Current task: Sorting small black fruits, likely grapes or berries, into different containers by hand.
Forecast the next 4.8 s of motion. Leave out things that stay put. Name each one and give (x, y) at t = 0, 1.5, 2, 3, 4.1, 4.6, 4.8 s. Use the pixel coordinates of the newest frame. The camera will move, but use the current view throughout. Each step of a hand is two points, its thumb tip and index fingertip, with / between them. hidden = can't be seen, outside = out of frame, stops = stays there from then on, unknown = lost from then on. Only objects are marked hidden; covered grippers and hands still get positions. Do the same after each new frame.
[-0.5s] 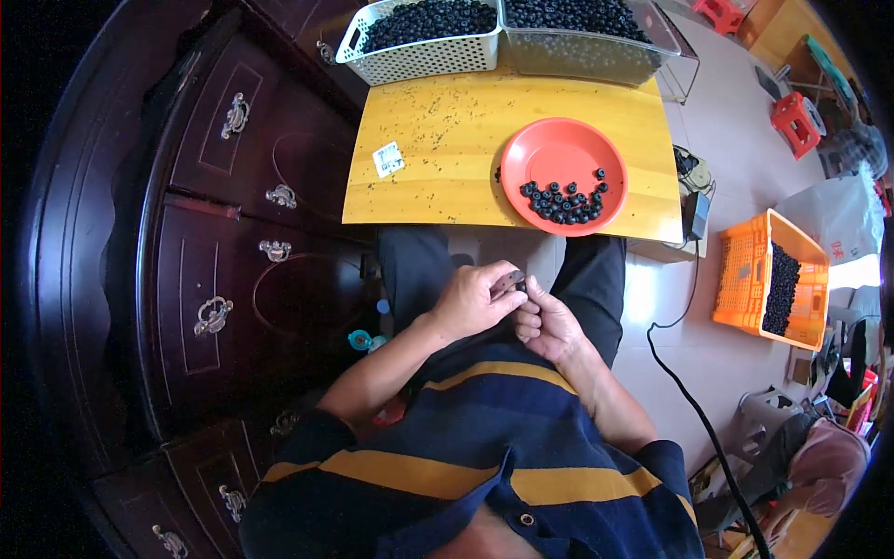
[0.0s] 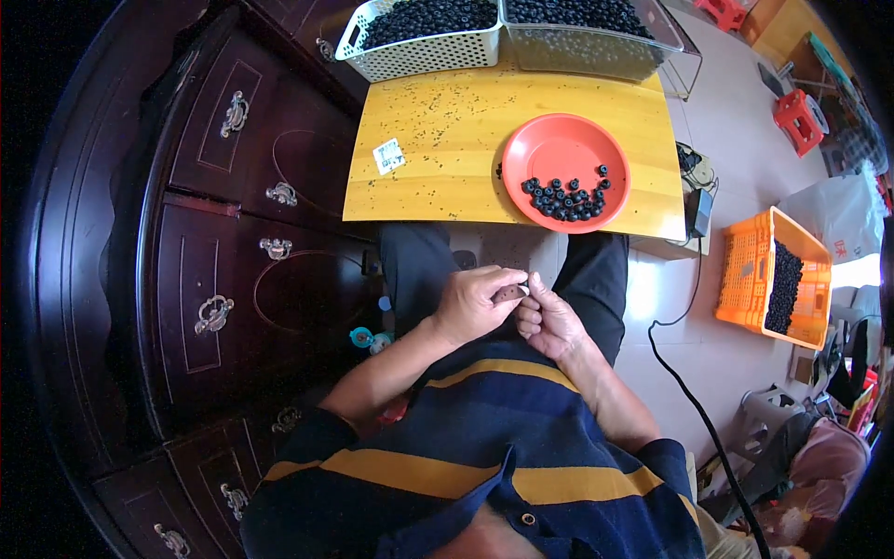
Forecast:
small trimming blade: (508, 293) (509, 286) (510, 286) (503, 284) (385, 69) (477, 272) (479, 289)
left hand: (522, 289)/(522, 279) (530, 302)/(502, 285) (528, 299)/(497, 291) (522, 294)/(513, 277) (403, 79)/(389, 70) (485, 286)/(484, 269) (491, 302)/(500, 286)
right hand: (536, 273)/(530, 290) (534, 281)/(526, 289) (533, 281)/(530, 292) (529, 275)/(523, 288) (517, 291)/(504, 285) (513, 282)/(493, 283) (503, 289)/(488, 285)

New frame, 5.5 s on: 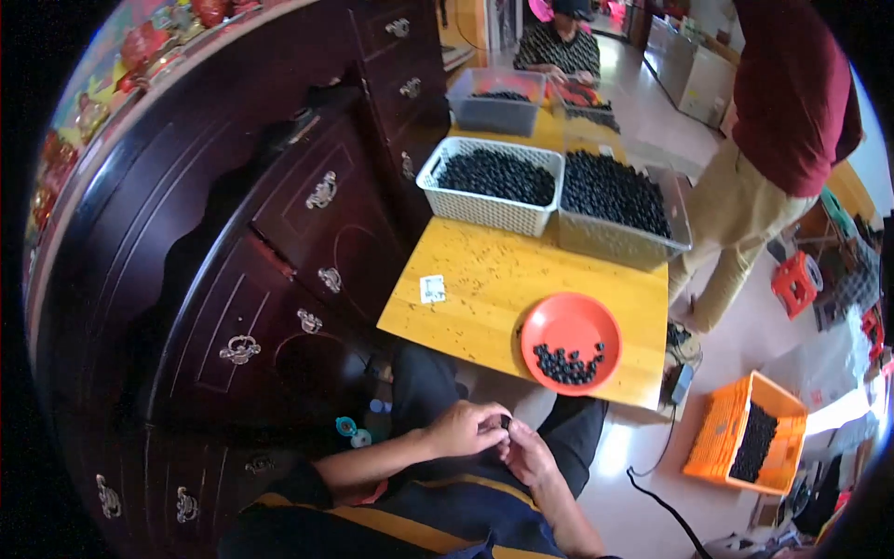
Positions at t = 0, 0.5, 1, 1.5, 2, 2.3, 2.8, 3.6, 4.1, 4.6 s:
left hand: (504, 432)/(507, 417) (505, 427)/(508, 414) (508, 428)/(510, 416) (510, 424)/(508, 413) (504, 417)/(504, 405) (504, 417)/(506, 405) (511, 411)/(506, 407) (513, 415)/(508, 406) stops
right hand: (515, 423)/(501, 425) (513, 419)/(499, 419) (518, 417)/(505, 422) (521, 412)/(509, 422) (517, 404)/(500, 409) (516, 405)/(499, 411) (522, 400)/(515, 409) (522, 404)/(515, 413) (523, 405)/(516, 414) (532, 405)/(518, 414)

